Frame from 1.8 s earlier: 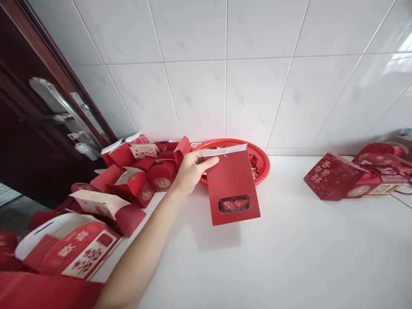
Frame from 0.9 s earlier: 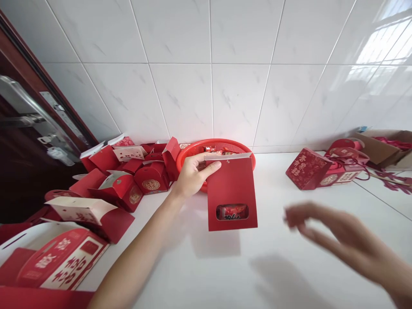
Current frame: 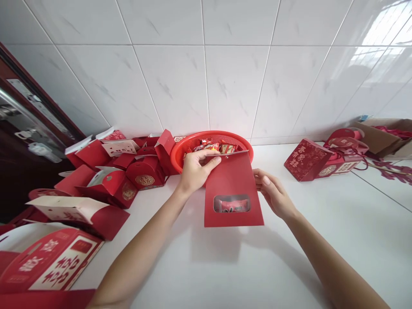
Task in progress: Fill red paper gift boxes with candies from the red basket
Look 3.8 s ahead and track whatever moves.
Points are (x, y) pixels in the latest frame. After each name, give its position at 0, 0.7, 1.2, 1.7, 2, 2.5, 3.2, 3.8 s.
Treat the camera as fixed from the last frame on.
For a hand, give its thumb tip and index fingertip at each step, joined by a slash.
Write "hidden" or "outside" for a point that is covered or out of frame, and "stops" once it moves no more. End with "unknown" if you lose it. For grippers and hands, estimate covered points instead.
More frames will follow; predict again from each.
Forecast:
red paper gift box with window: (232, 190) (241, 203) (243, 203) (246, 213) (246, 205) (235, 198) (236, 196) (239, 199)
left hand: (226, 159)/(223, 156) (230, 164)/(228, 161) (230, 166)/(231, 164) (229, 164)/(231, 160) (232, 164)/(235, 162) (230, 163)/(231, 160) (228, 179)/(227, 179) (233, 184)/(231, 181)
right hand: (257, 177)/(240, 177) (248, 180)/(236, 178) (247, 178)/(239, 184) (251, 181)/(239, 178) (253, 178)/(240, 178) (250, 185)/(240, 175) (251, 180)/(241, 174) (251, 181)/(247, 181)

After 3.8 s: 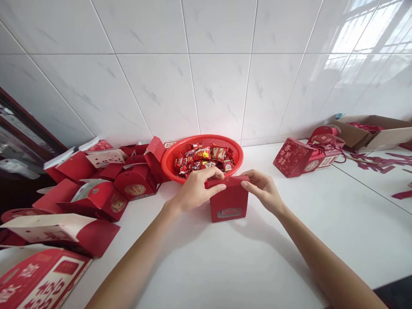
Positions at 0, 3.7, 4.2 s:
red paper gift box with window: (229, 199) (280, 158) (280, 158)
red paper gift box with window: hidden (184, 221) (194, 212)
left hand: (225, 185)/(223, 182) (179, 193)/(170, 212) (190, 183)/(194, 175)
right hand: (242, 181)/(238, 181) outside outside

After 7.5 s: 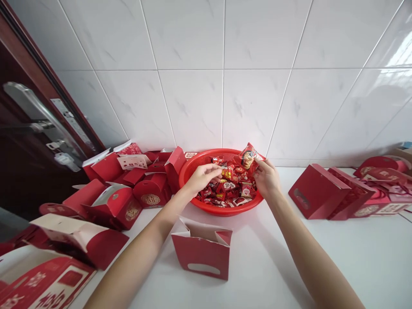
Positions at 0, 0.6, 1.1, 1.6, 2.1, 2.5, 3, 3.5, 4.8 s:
handful of wrapped candies: (250, 158) (257, 158) (248, 162) (247, 164) (245, 176) (244, 177) (246, 171) (246, 169) (254, 161)
left hand: (225, 172)/(224, 172) (249, 188)/(248, 181) (242, 159)/(238, 159) (242, 161)/(237, 161) (235, 185)/(238, 188) (226, 191)/(229, 190) (230, 193)/(233, 191) (229, 189)/(233, 190) (246, 164)/(242, 162)
right hand: (251, 157)/(253, 159) (261, 155)/(263, 160) (248, 158)/(249, 159) (240, 163)/(246, 161) (250, 179)/(248, 173) (246, 178)/(246, 174) (244, 176)/(246, 169) (241, 170)/(249, 167) (251, 156)/(253, 157)

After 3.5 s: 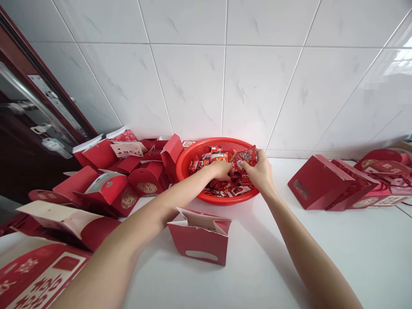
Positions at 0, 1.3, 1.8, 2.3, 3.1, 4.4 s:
handful of wrapped candies: (246, 159) (255, 150) (263, 148) (262, 148) (264, 147) (258, 148)
left hand: (228, 180)/(231, 180) (246, 154)/(241, 152) (240, 162)/(240, 158) (230, 173)/(235, 171) (233, 150)/(237, 154) (244, 145)/(240, 148)
right hand: (241, 160)/(249, 157) (252, 145)/(253, 146) (261, 144)/(261, 145) (261, 145)/(262, 146) (261, 145)/(263, 145) (253, 149)/(260, 146)

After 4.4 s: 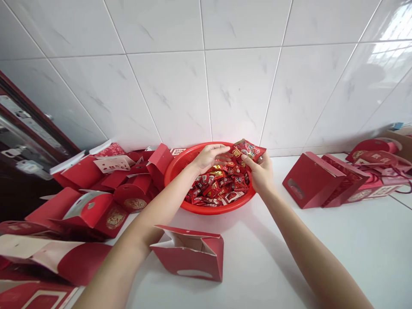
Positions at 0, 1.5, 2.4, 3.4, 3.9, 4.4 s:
red paper gift box with window: (191, 254) (191, 254) (191, 254) (210, 266) (207, 259) (213, 260)
handful of wrapped candies: (247, 152) (226, 161) (213, 168) (198, 214) (204, 206) (212, 232)
left hand: (232, 150)/(229, 153) (204, 176)/(201, 170) (204, 190)/(200, 163) (188, 252)/(182, 245) (172, 253)/(192, 237) (168, 247)/(202, 226)
right hand: (242, 153)/(249, 150) (219, 163)/(227, 155) (202, 180)/(213, 161) (196, 224)/(194, 201) (200, 214)/(205, 205) (214, 245)/(220, 240)

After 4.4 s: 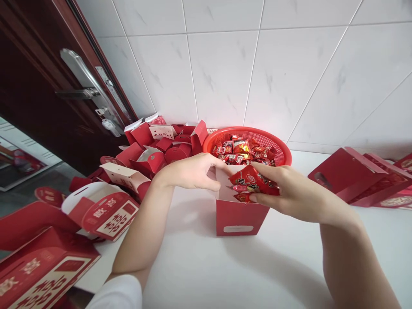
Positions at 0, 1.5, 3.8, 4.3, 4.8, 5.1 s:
red paper gift box with window: (240, 211) (240, 203) (232, 210) (233, 211) (237, 210) (241, 202)
handful of wrapped candies: (251, 184) (246, 171) hidden hidden hidden hidden
left hand: (216, 187)/(240, 182) (223, 178)/(243, 173) (239, 174)/(251, 174) (238, 173)/(250, 175) (236, 172)/(247, 172) (240, 167)/(244, 169)
right hand: (251, 193)/(257, 190) (248, 172)/(255, 171) (239, 201)/(233, 197) (240, 203)/(237, 193) (242, 211)/(242, 198) (251, 174)/(245, 174)

